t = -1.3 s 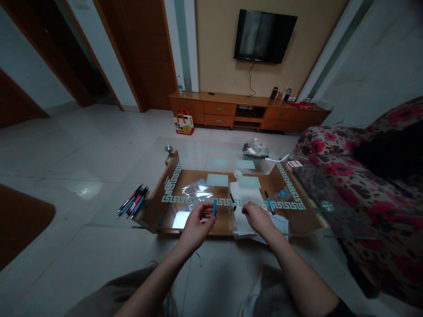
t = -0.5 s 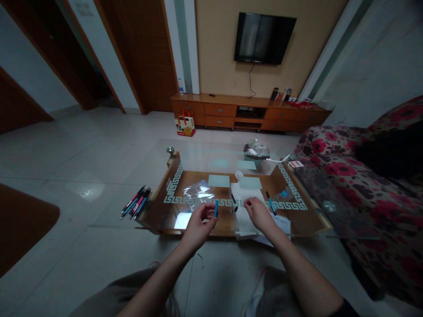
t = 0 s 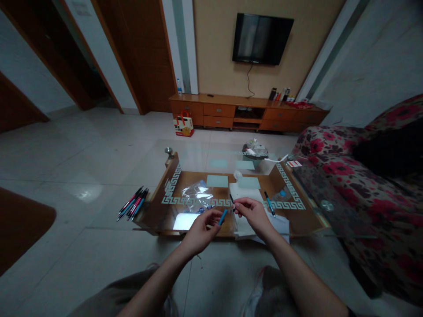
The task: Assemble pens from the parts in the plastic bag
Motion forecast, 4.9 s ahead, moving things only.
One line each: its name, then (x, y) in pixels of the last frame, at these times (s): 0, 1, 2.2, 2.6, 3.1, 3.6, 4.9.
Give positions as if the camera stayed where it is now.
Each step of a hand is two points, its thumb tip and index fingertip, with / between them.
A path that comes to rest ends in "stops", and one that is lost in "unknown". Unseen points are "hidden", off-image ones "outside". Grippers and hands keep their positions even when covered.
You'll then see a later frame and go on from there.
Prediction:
left hand: (221, 227)/(223, 217) (223, 226)/(225, 217) (220, 218)/(218, 211) (220, 219)/(218, 212) (219, 219)/(219, 212) (220, 219)/(219, 213) (225, 228)/(224, 218)
right hand: (236, 204)/(234, 203) (230, 211)/(226, 210) (244, 218)/(240, 211) (244, 218)/(241, 210) (247, 218)/(246, 215) (249, 223)/(250, 220) (241, 201)/(241, 200)

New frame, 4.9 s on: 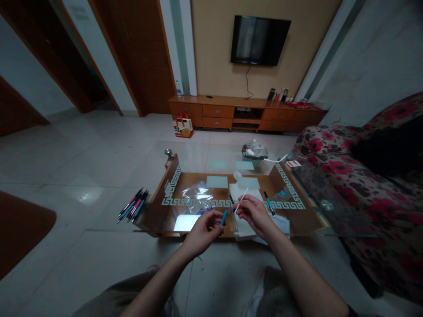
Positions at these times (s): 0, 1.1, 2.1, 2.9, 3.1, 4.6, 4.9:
blue pen barrel: (224, 218) (228, 222) (227, 222) (227, 222) (226, 223) (223, 229) (223, 230)
thin white ink refill: (241, 200) (233, 209) (231, 212) (231, 212) (230, 213) (226, 215) (226, 214)
left hand: (225, 229)/(224, 219) (228, 232)/(229, 228) (227, 230)/(228, 229) (226, 228)/(227, 227) (226, 228)/(227, 227) (225, 234)/(225, 223) (225, 237)/(225, 216)
right hand: (241, 202)/(241, 200) (236, 204)/(235, 204) (233, 205)/(232, 212) (232, 207)/(233, 213) (231, 209)/(232, 213) (225, 216)/(227, 221) (224, 219)/(225, 222)

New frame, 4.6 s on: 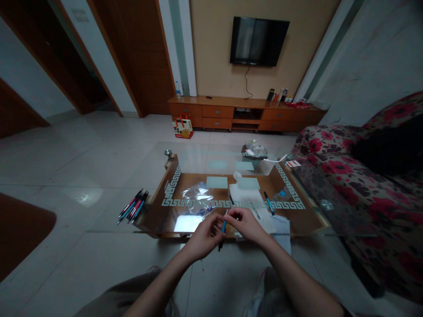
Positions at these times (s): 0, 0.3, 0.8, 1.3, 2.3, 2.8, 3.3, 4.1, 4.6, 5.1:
thin white ink refill: (226, 215) (225, 214) (223, 213) (218, 212) (218, 211) (218, 211) (218, 211) (226, 215) stops
left hand: (225, 235)/(225, 223) (225, 237)/(225, 217) (223, 230)/(224, 215) (221, 226)/(219, 214) (222, 225)/(220, 215) (221, 225)/(219, 214) (222, 225)/(220, 214) (222, 234)/(225, 221) (223, 233)/(225, 221) (222, 231)/(222, 214)
right hand: (225, 217)/(227, 222) (224, 219)/(225, 223) (234, 204)/(232, 214) (241, 212)/(235, 205) (233, 220)/(225, 211) (231, 221)/(227, 217) (232, 220)/(229, 219) (230, 206)/(231, 203) (229, 208)/(230, 205) (227, 213)/(231, 204)

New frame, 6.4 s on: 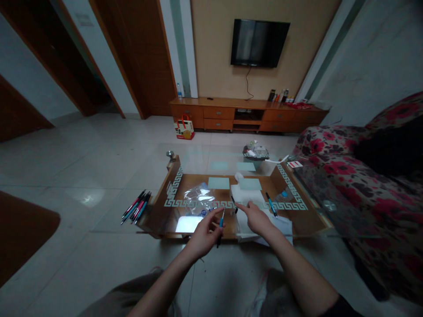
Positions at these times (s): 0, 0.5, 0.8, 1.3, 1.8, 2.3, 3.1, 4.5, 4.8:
black pen grip section: hidden (244, 213) (244, 213) (243, 202) (240, 208) (240, 209) (238, 212) (232, 223) (232, 221)
left hand: (222, 229)/(224, 209) (223, 229)/(224, 210) (223, 229)/(224, 210) (224, 229)/(225, 212) (221, 228)/(227, 216) (221, 229)/(228, 218) (221, 229)/(229, 218) stops
right hand: (254, 216)/(238, 205) (248, 214)/(243, 210) (248, 213)/(247, 213) (244, 203)/(239, 200) (240, 207)/(237, 206) (238, 210)/(236, 209) (236, 214)/(234, 213) (232, 218)/(235, 225) (233, 215)/(233, 218)

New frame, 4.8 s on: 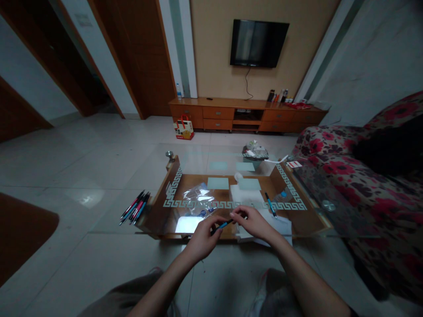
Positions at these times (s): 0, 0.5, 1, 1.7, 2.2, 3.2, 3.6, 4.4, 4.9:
right hand: (233, 215)/(233, 218) (233, 214)/(238, 225) (234, 215)/(238, 223) (233, 215)/(237, 227) (235, 221)/(234, 220) (233, 218)/(236, 225) (233, 218)/(235, 228) (233, 214)/(238, 224) (233, 214)/(238, 223)

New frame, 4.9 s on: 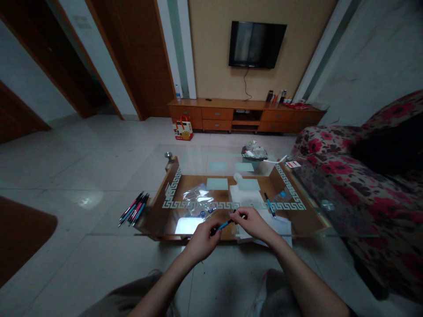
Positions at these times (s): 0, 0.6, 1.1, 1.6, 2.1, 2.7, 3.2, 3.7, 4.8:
blue pen barrel: (224, 226) (225, 227) (225, 227) (226, 225) (227, 223) (276, 197) (275, 200) (235, 216) (213, 216)
black pen grip section: (231, 221) (231, 222) (231, 221) (232, 218) (233, 209) (273, 189) (272, 193) (238, 199) (215, 206)
left hand: (221, 231)/(225, 230) (221, 234)/(226, 232) (221, 233)/(226, 234) (223, 232)/(226, 231) (224, 230)/(227, 230) (221, 233)/(223, 231) (214, 236)/(216, 233) (220, 228)/(222, 219) (214, 224)/(213, 210)
right hand: (232, 215)/(237, 223) (231, 215)/(236, 224) (231, 215)/(235, 225) (233, 211)/(236, 219) (229, 213)/(230, 219) (274, 199)/(274, 193) (274, 203)/(274, 197) (237, 207)/(238, 205) (238, 220)/(231, 214)

